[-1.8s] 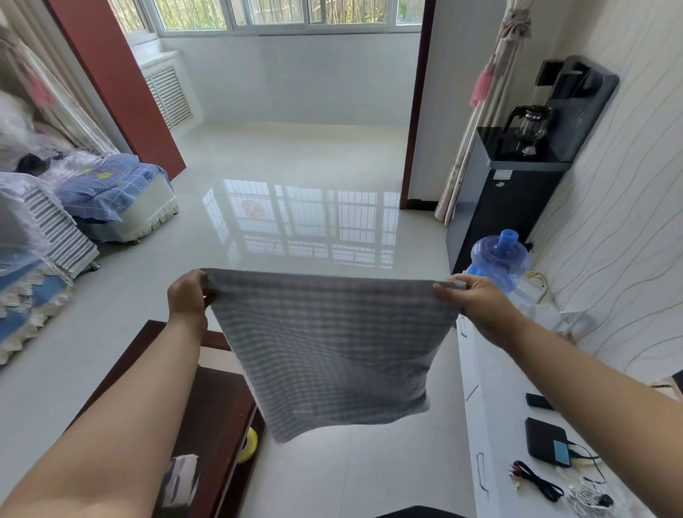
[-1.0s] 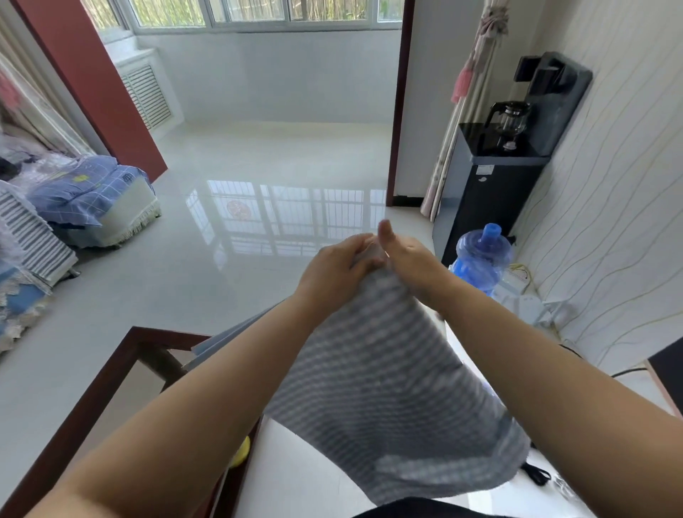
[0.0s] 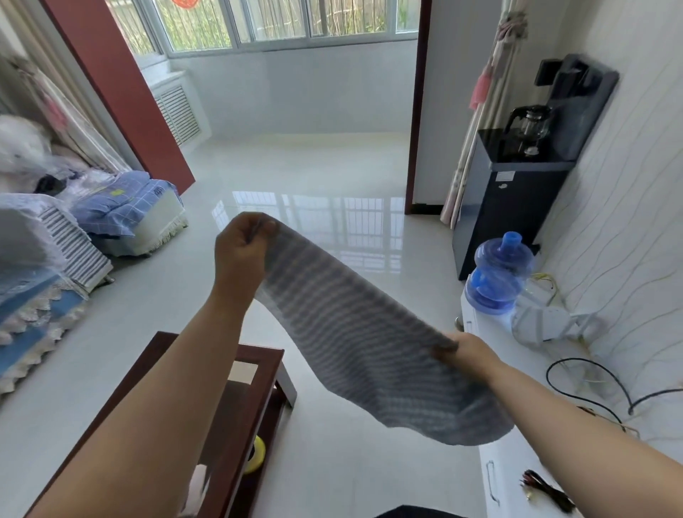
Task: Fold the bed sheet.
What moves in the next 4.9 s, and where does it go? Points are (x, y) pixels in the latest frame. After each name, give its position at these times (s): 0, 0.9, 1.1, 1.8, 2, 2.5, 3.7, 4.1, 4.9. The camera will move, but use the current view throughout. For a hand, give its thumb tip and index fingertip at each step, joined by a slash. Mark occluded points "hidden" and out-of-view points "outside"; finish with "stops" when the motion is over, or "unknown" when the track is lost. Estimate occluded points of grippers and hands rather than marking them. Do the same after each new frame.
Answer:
blue checkered bed sheet: (368, 342) (404, 416) (421, 421) (351, 402) (354, 397) (356, 385) (345, 411) (344, 413) (317, 373)
left hand: (270, 226)/(277, 226) (374, 369)/(359, 370) (378, 372)/(361, 379) (311, 369)/(305, 372) (316, 361)/(310, 369) (308, 361)/(300, 364) (314, 353)/(309, 354) (314, 350)/(315, 354) (277, 301)/(292, 298)
right hand: (430, 347)/(434, 359) (385, 366)/(390, 357) (427, 375)/(430, 337) (434, 334)/(437, 357) (410, 343)/(412, 366) (420, 325)/(444, 303) (386, 351)/(382, 346) (344, 357)/(340, 328) (394, 354)/(361, 332)

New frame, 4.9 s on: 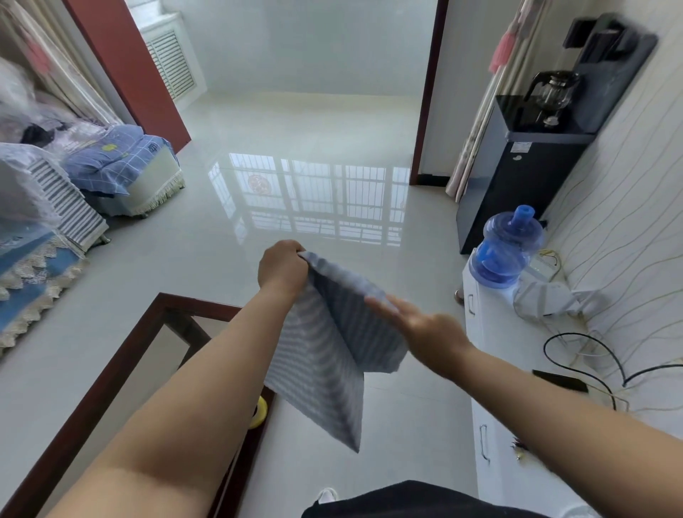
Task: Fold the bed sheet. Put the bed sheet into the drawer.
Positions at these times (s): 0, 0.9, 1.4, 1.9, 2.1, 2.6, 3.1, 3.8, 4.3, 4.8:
blue checkered bed sheet: (333, 336) (389, 345) (418, 370) (427, 372) (425, 371) (386, 347) (386, 362) (313, 374) (146, 334) (175, 440)
left hand: (293, 263)/(307, 260) (289, 298)/(287, 299) (356, 336)/(354, 296) (384, 318)/(379, 293) (366, 318)/(349, 313) (317, 300)/(300, 293) (318, 311)/(302, 300) (220, 347)/(227, 348) (63, 402)/(61, 376) outside
right hand: (411, 321)/(379, 298) (390, 296)/(391, 296) (393, 310)/(404, 308) (401, 314)/(415, 314) (408, 324)/(436, 323) (408, 303)/(419, 303) (404, 307)/(412, 300) (316, 326)/(329, 325) (170, 362)/(173, 363) outside/(182, 514)

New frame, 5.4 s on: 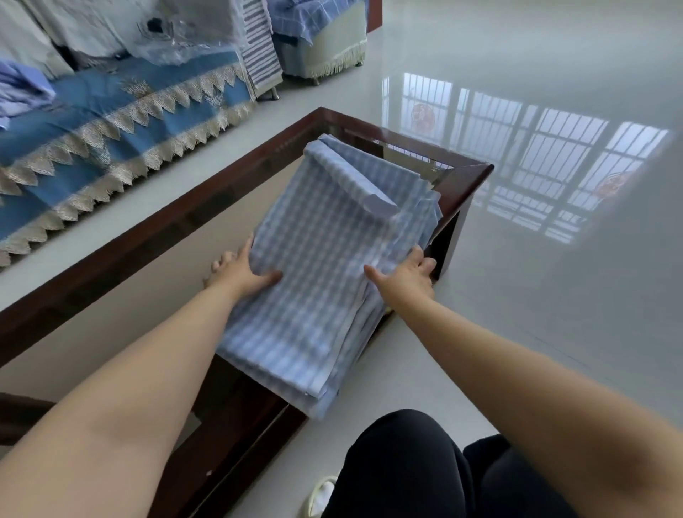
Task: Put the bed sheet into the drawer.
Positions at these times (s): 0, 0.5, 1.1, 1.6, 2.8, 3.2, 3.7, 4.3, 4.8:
blue checkered bed sheet: (326, 267) (285, 278) (206, 323) (198, 341) (170, 352) (154, 367) (159, 364) (173, 361) (179, 371)
left hand: (282, 271)/(246, 236) (302, 390)/(293, 326) (125, 408)/(139, 382) (217, 420)/(199, 364) (270, 356)/(236, 304) (199, 367)/(209, 328) (231, 382)/(253, 341) (240, 423)/(243, 375) (220, 397)/(233, 368)
right hand: (366, 267)/(413, 247) (323, 325)/(328, 320) (331, 326)/(358, 328) (332, 355)/(358, 344) (306, 320)/(290, 275) (279, 348)/(273, 316) (316, 337)/(295, 319) (327, 342)/(295, 323) (303, 361)/(329, 362)

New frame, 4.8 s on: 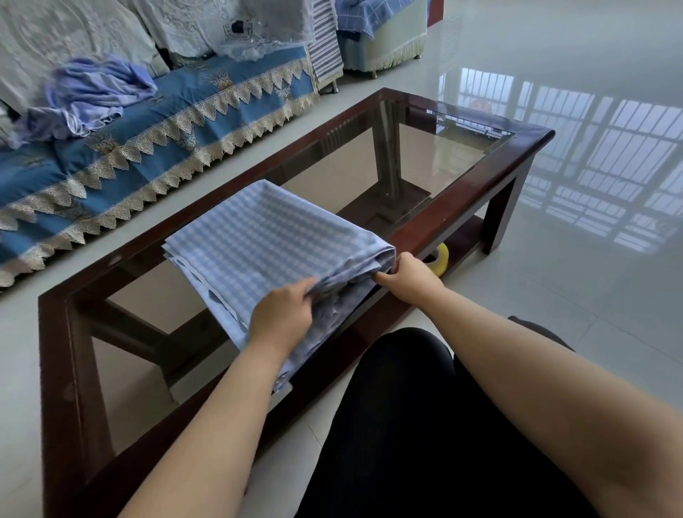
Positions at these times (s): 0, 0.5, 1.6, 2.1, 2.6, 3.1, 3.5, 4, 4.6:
left hand: (308, 285)/(317, 268) (295, 244)/(302, 226) (311, 334)/(316, 288) (282, 304)/(252, 297) (253, 325)/(244, 329) (273, 341)/(276, 344) (277, 303)/(270, 274) (295, 333)/(298, 305) (277, 373)/(302, 319)
right hand: (371, 274)/(391, 277) (351, 282)/(375, 266) (393, 264)/(386, 237) (386, 249)/(366, 234) (319, 366)/(291, 315) (294, 335)/(292, 330) (273, 307)/(283, 311) (340, 269)/(354, 245) (369, 308)/(336, 271)

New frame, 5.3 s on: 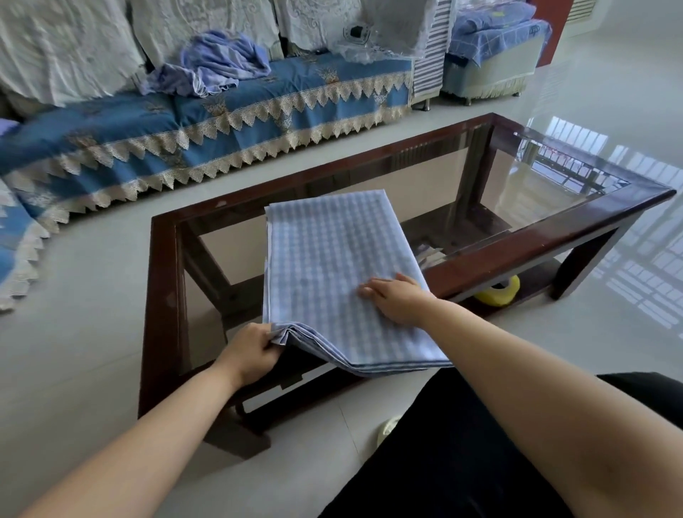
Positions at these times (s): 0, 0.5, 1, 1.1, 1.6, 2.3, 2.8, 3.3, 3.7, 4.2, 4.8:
blue checkered bed sheet: (341, 278) (346, 286) (346, 283) (344, 279) (335, 265) (335, 280) (338, 286) (340, 286) (346, 289) (346, 287) (349, 267)
left hand: (280, 339)/(283, 342) (277, 338)/(301, 299) (277, 327)/(293, 315) (262, 319)/(273, 329) (265, 283)/(273, 297) (253, 287)/(261, 311) (259, 295)/(262, 314) (334, 289)/(343, 263) (313, 300)/(317, 278) (300, 281)/(309, 263) (246, 257)/(277, 268)
right hand: (366, 289)/(359, 290) (429, 292)/(393, 279) (427, 317)/(397, 281) (422, 310)/(395, 281) (404, 265)/(408, 289) (416, 273)/(422, 300) (426, 278)/(434, 301) (378, 274)/(374, 244) (392, 295)/(381, 277) (434, 308)/(396, 272) (429, 265)/(433, 276)

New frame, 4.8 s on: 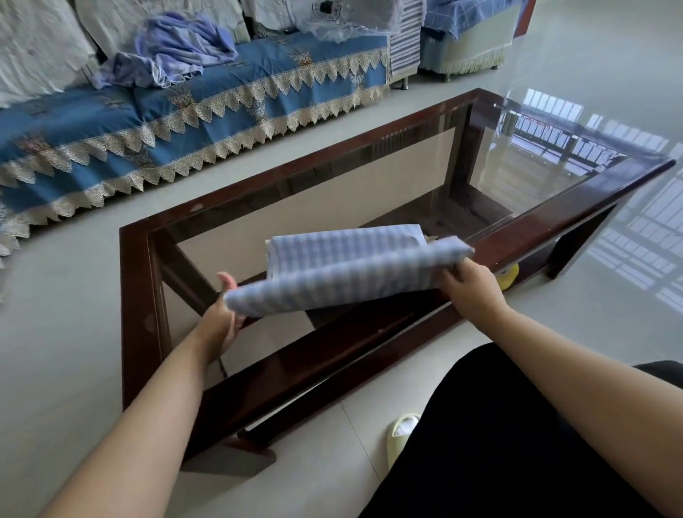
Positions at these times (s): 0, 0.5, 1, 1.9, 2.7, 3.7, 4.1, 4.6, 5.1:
blue checkered bed sheet: (347, 272) (355, 271) (355, 276) (376, 333) outside outside outside outside outside
left hand: (231, 272)/(267, 279) (280, 277)/(262, 277) (345, 257)/(339, 236) (371, 296)/(349, 289) outside outside outside outside outside
right hand: (435, 263)/(440, 275) (441, 244)/(447, 258) (377, 249)/(388, 223) (436, 274)/(449, 299) outside outside outside outside outside

